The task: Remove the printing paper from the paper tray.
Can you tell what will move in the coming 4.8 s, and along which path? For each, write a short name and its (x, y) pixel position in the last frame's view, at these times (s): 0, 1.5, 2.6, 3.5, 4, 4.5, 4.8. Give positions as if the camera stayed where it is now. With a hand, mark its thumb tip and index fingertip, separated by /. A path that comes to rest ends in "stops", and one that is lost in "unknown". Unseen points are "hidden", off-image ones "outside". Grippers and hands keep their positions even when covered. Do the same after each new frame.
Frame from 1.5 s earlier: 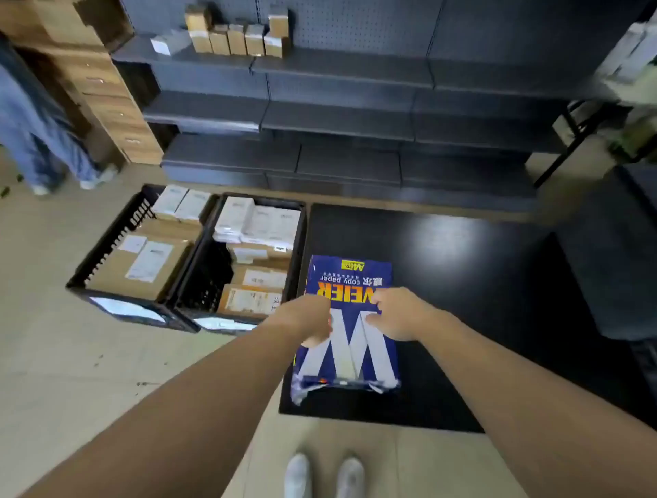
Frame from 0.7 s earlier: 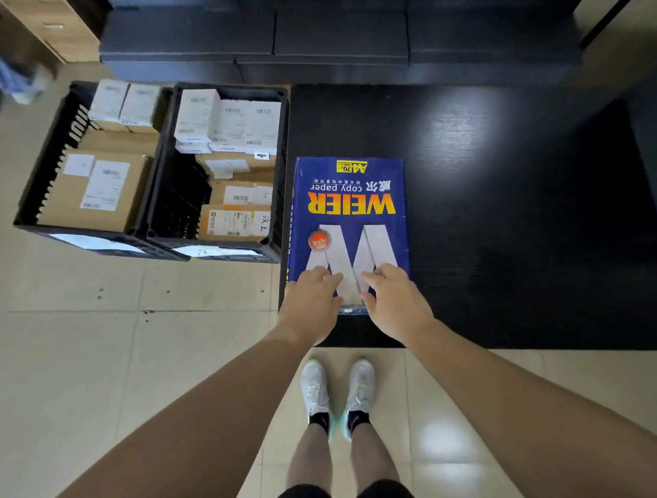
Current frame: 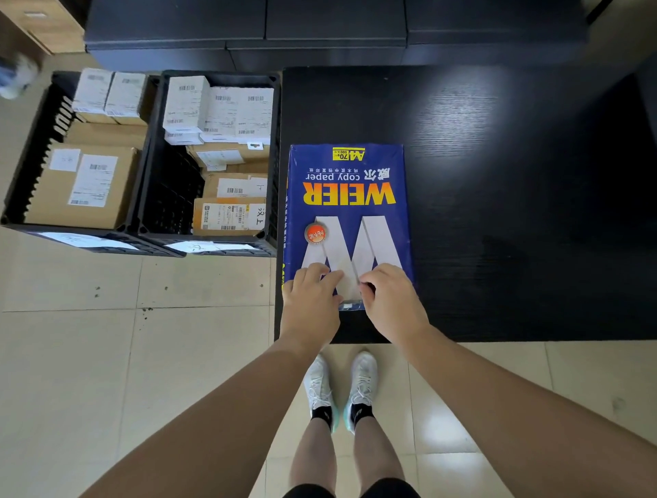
stack of white printing paper: hidden hidden hidden hidden (380, 314) (376, 301) (374, 300)
left hand: (335, 294)/(338, 272) (343, 278)/(350, 283) (347, 331)/(350, 338) (344, 324)/(352, 320) (352, 301)/(351, 290) (348, 285)/(352, 287) (351, 286)/(353, 286)
right hand: (363, 284)/(362, 283) (355, 287)/(355, 282) (371, 326)/(367, 331) (371, 326)/(369, 326) (410, 313)/(406, 315) (418, 303)/(411, 306) (416, 302)/(407, 314)

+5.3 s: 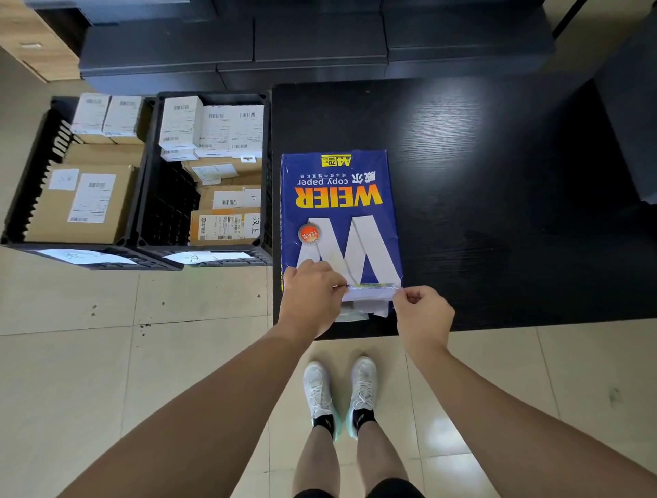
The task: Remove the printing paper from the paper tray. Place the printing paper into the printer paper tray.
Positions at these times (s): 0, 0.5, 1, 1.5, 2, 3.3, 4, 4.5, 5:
stack of white printing paper: (366, 295) (362, 304) (359, 321) (349, 327) (352, 333) outside hidden hidden outside
left hand: (344, 280)/(346, 282) (345, 283)/(346, 285) (343, 299)/(345, 294) (301, 328)/(293, 347) (317, 332)/(318, 340) outside outside outside outside
right hand: (403, 289)/(401, 295) (407, 305)/(408, 309) (404, 324)/(406, 327) (398, 321)/(397, 329) (388, 329)/(385, 332) outside outside outside outside

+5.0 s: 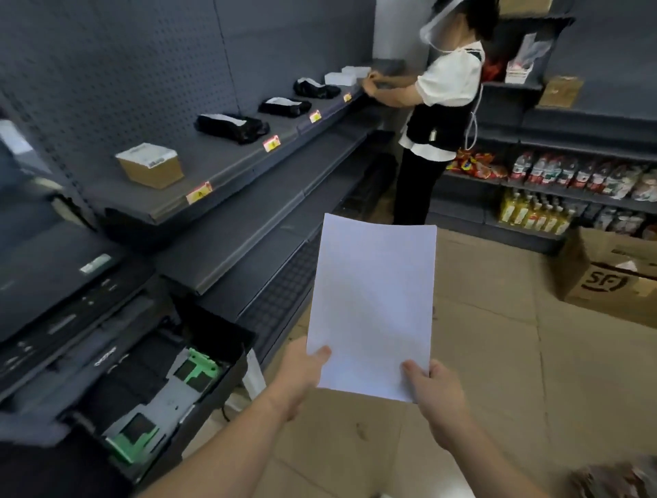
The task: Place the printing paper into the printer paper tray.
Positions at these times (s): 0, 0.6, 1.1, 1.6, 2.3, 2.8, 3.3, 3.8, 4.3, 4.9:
stack of white printing paper: (374, 307) (184, 345) (168, 398) (154, 387) (145, 387) (150, 388) (149, 388) (149, 391) (150, 391) (145, 388)
left hand: (326, 343)/(335, 336) (177, 410)/(181, 397) (161, 455)/(167, 442) (143, 435)/(145, 429) (132, 424)/(130, 423) (132, 427)/(132, 420) (134, 429)/(128, 424) (133, 431)/(127, 425) (136, 440)/(130, 440) (121, 453)/(112, 447)
right hand: (407, 364)/(405, 376) (241, 347)/(240, 352) (216, 383)/(212, 387) (195, 373)/(198, 378) (180, 369)/(182, 373) (185, 374)/(188, 377) (187, 370)/(184, 372) (186, 374)/(189, 377) (198, 373)/(199, 379) (202, 365)/(201, 366)

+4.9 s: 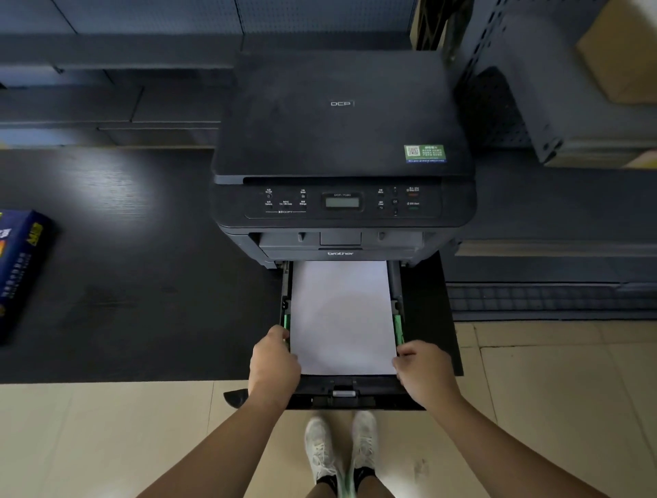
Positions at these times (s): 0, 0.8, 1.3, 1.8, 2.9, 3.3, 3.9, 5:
left hand: (285, 355)/(285, 336) (284, 347)/(285, 353) (282, 350)/(288, 350) (279, 352)/(285, 363) (279, 348)/(286, 356) (280, 353)/(284, 367) (288, 359)/(289, 373) (255, 415)/(220, 367)
right hand: (398, 359)/(396, 352) (402, 349)/(401, 359) (399, 348)/(398, 355) (398, 348)/(401, 360) (398, 346)/(402, 356) (399, 348)/(402, 357) (398, 351)/(404, 364) (451, 401)/(460, 363)

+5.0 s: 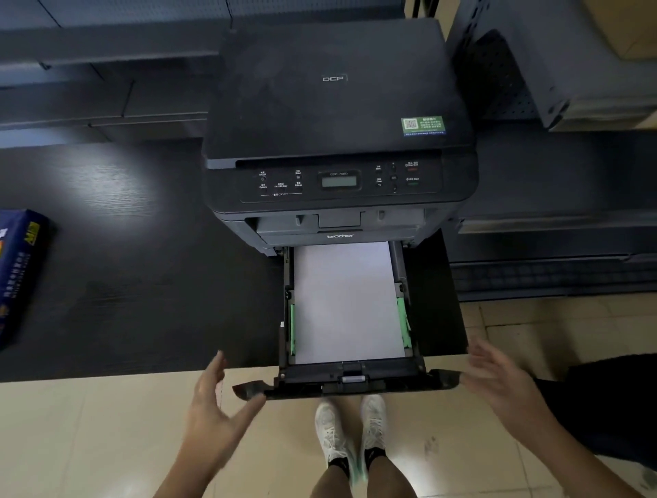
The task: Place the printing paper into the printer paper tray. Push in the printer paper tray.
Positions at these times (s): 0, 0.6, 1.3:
black printer paper tray: (347, 329) (347, 317) (345, 259)
left hand: (262, 401)/(225, 355) (271, 387)/(240, 355) (279, 263)/(251, 249)
right hand: (458, 379)/(467, 341) (432, 383)/(440, 358) (414, 256)/(414, 258)

